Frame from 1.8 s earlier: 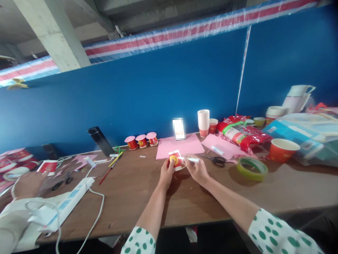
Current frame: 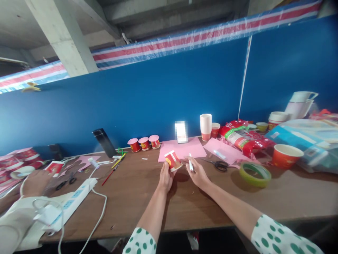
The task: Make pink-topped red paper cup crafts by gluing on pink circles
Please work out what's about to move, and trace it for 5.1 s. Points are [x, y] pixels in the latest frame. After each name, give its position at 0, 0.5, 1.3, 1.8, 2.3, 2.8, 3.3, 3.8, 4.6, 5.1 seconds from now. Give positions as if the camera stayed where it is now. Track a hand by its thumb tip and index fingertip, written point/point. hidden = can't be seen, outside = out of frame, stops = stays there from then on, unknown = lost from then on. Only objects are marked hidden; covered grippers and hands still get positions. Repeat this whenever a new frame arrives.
left hand: [169, 161]/[172, 159] [168, 160]/[170, 157] [179, 167]/[173, 158] [175, 165]/[172, 159] [177, 165]/[172, 156] [183, 171]/[177, 157] [173, 163]/[177, 158] [169, 161]/[175, 157] [163, 160]/[172, 160] [163, 162]/[172, 160]

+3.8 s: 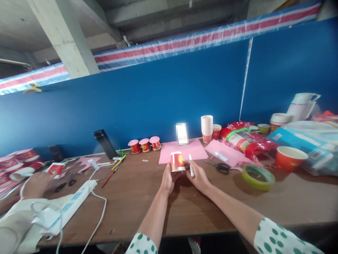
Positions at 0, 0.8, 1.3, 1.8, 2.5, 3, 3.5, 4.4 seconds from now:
red paper cup with gold emblem: [177, 162] [172, 162] [173, 163] [175, 160] [179, 157] [179, 158] [178, 158] [184, 150]
white glue pen: [191, 167] [192, 167] [194, 169] [196, 161] [192, 160] [192, 161] [197, 156] [197, 159]
right hand: [188, 172]/[183, 163] [187, 171]/[185, 161] [190, 169]/[188, 163] [190, 160]/[189, 157] [188, 160]/[186, 156] [190, 161]/[187, 155] [193, 155]/[190, 152] [193, 158]/[193, 159]

